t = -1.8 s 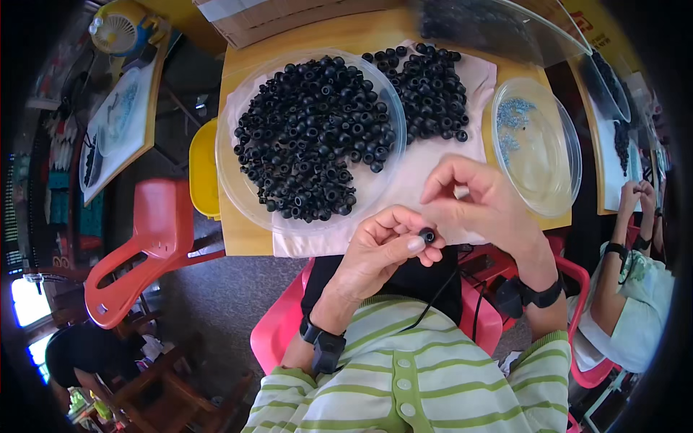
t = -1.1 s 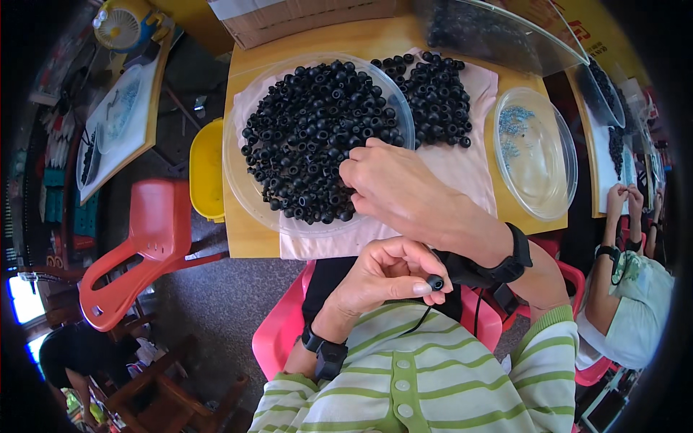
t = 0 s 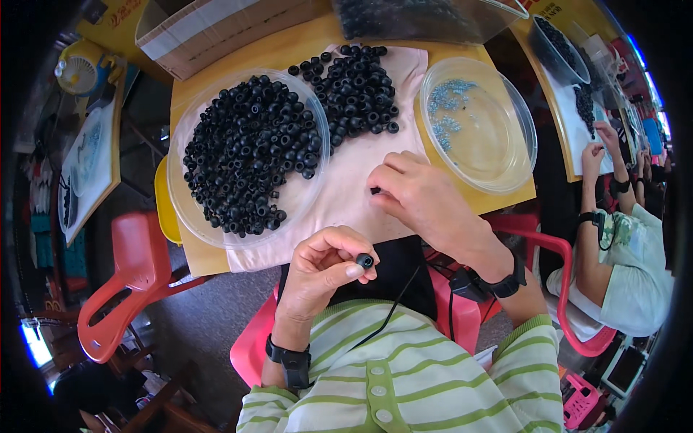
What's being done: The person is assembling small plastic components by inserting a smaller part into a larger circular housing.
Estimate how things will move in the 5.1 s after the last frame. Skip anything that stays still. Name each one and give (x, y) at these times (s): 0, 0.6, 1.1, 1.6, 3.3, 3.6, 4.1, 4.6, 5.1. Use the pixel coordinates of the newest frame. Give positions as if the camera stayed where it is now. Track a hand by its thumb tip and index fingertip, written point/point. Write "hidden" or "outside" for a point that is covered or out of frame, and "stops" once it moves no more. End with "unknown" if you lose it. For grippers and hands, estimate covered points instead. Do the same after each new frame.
black round plastic housing: (365, 261) (377, 219) (381, 225) (382, 224) (358, 222) (373, 229) (363, 212) (360, 224) (383, 232)
small black plastic plunger: (375, 191) (396, 204) (388, 218) (388, 217) hidden hidden (393, 196) (390, 189) (390, 189)
left hand: (357, 267)/(361, 251) (373, 229)/(368, 213) (378, 234)/(374, 218) (378, 234)/(375, 222) (357, 234)/(350, 215) (371, 242)/(367, 221) (361, 223)/(360, 207) (359, 234)/(357, 213) (383, 242)/(385, 221)
right hand: (385, 201)/(384, 190) (407, 206)/(402, 196) (394, 222)/(399, 214) (403, 231)/(397, 214) (378, 232)/(382, 220) (393, 236)/(398, 228) (407, 205)/(410, 198) (476, 155)/(479, 149) (471, 122)/(475, 114)

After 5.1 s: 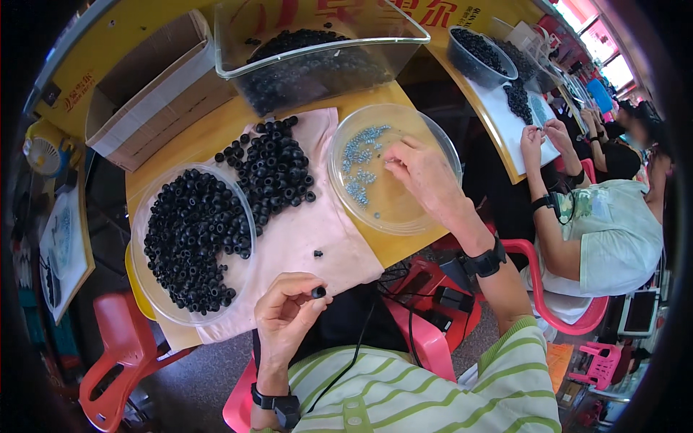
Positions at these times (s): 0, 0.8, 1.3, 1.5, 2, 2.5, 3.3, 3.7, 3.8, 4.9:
black round plastic housing: (318, 292) (332, 303) (328, 299) (322, 292) (317, 289) (308, 296) (312, 296) (313, 292) (308, 282) hidden
small black plastic plunger: (317, 253) (317, 253) (317, 253) (317, 253) (315, 259) (313, 265) (307, 294) hidden hidden hidden
small metal spring: hidden (335, 305) (330, 301) (326, 296) (319, 287) (310, 296) hidden hidden hidden hidden
left hand: (321, 300)/(317, 283) (331, 315)/(337, 296) (327, 308)/(332, 288) (319, 299)/(324, 282) (314, 295)/(316, 279) (305, 303)/(305, 287) (303, 305)/(309, 292) (306, 294)/(311, 283) (302, 289)/(308, 276) (245, 265)/(242, 249)
right hand: (390, 166)/(393, 157) (346, 306)/(337, 297) (341, 308)/(330, 294) (341, 299)/(326, 291) (336, 268)/(325, 256) (325, 271)/(321, 263) (322, 304)/(309, 287) (324, 295)/(314, 285) (320, 290)/(311, 280) (383, 182)/(378, 172)

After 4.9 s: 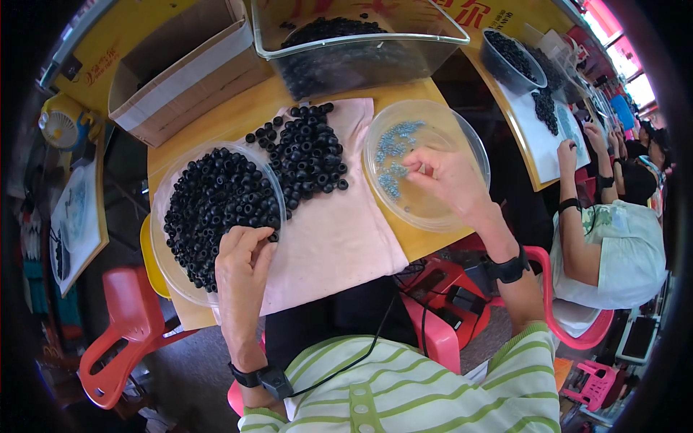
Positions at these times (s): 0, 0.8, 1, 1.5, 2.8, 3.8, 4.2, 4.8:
black round plastic housing: (273, 237) (344, 263) (333, 262) hidden hidden hidden (326, 275) (330, 280)
small metal spring: hidden (409, 172) (410, 177) (342, 241) (342, 250) (356, 241) (349, 254) (334, 283)
left hand: (269, 249)/(267, 232) (343, 272)/(341, 256) (339, 269)/(334, 256) (329, 260)/(329, 240) (333, 260)/(331, 247) (335, 265)/(331, 254) (328, 287)/(324, 260) (319, 287)/(327, 269)
right hand: (413, 176)/(409, 165) (416, 178)/(416, 170) (414, 183)/(414, 174) (356, 247)/(357, 238) (350, 255)/(351, 246) (368, 246)/(363, 238) (365, 249)/(357, 239) (345, 285)/(342, 276)

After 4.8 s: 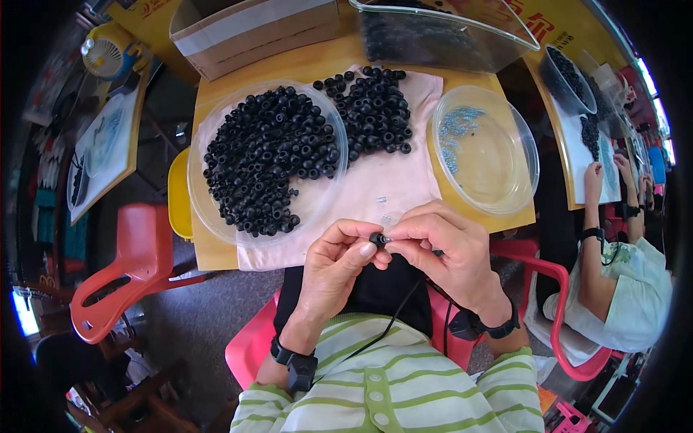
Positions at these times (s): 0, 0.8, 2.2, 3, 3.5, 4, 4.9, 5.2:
black round plastic housing: (377, 239) (351, 233) (382, 230) (390, 236) (395, 237) (452, 88) hidden hidden
small black plastic plunger: hidden hidden (401, 216) (399, 229) (400, 234) hidden hidden hidden
left hand: (366, 243)/(375, 228) (339, 240)/(353, 227) (371, 236)/(376, 223) (379, 242)/(386, 230) (383, 239)/(384, 234) (328, 217)/(332, 201) (297, 224)/(303, 214) (299, 215)/(298, 201)
right hand: (396, 245)/(398, 232) (365, 248)/(356, 233) (409, 224)/(400, 206) (407, 238)/(406, 221) (403, 245)/(408, 230) (455, 108)/(457, 86) (403, 208)/(404, 201) (401, 209)/(401, 199)

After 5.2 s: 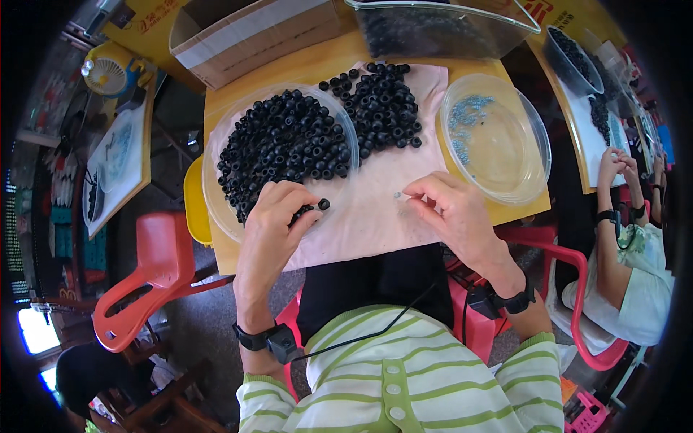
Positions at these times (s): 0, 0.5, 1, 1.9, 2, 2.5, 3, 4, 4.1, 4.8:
small metal spring: (398, 196) (405, 207) (413, 222) (386, 261) (382, 267) (366, 288) (371, 285) (391, 257) (391, 252) (392, 228)
black round plastic housing: (324, 204) (321, 198) (376, 233) (366, 244) (354, 246) (376, 288) (378, 284) (390, 257) (390, 252) (390, 228)
small black plastic plunger: hidden hidden hidden hidden hidden hidden (306, 196) (397, 188) (399, 189) (400, 218)
left hand: (316, 216)/(313, 202) (320, 209)/(315, 195) (366, 239)/(369, 221) (358, 250)/(360, 234) (347, 253)/(352, 238) (367, 296)/(370, 278) (371, 290)/(372, 274) (385, 263)/(384, 250) (384, 259)/(384, 247) (386, 237)/(383, 222)
right hand: (415, 203)/(415, 194) (404, 200)/(406, 194) (422, 228)/(421, 217) (380, 258)/(371, 242) (370, 257)/(360, 240) (320, 208)/(323, 201) (321, 197)/(319, 191) (409, 198)/(409, 188) (409, 199)/(410, 189) (412, 222)/(407, 211)

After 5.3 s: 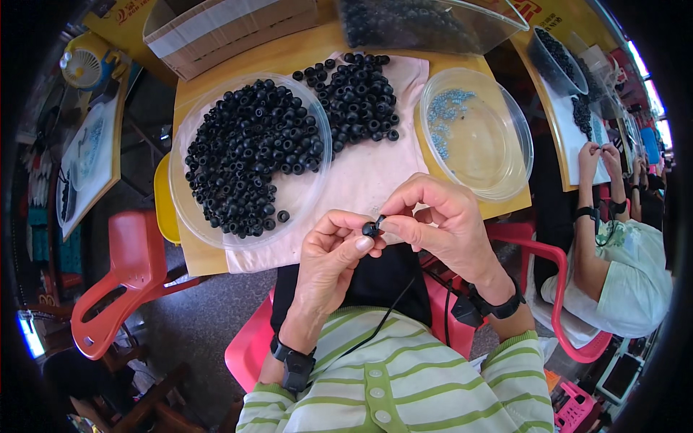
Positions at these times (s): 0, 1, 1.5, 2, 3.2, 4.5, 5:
small metal spring: (377, 210) (377, 210) (377, 210) (377, 210) (379, 236) (351, 266) (350, 263)
black round plastic housing: (369, 229) (386, 237) outside hidden hidden hidden hidden
black round plastic housing: (283, 215) (283, 215) (283, 215) (287, 215) (364, 236) (347, 265) (346, 263)
left hand: (362, 239)/(360, 223) (374, 242)/(369, 232) (274, 217)/(274, 204) (284, 227)/(286, 207) (359, 246)/(359, 226) (337, 271)/(345, 256) (338, 269)/(342, 255)
right hand: (389, 221)/(389, 214) (393, 241)/(396, 235) outside (431, 110)/(433, 97) (392, 242)/(391, 231) (299, 190)/(295, 182) (297, 190)/(291, 180)

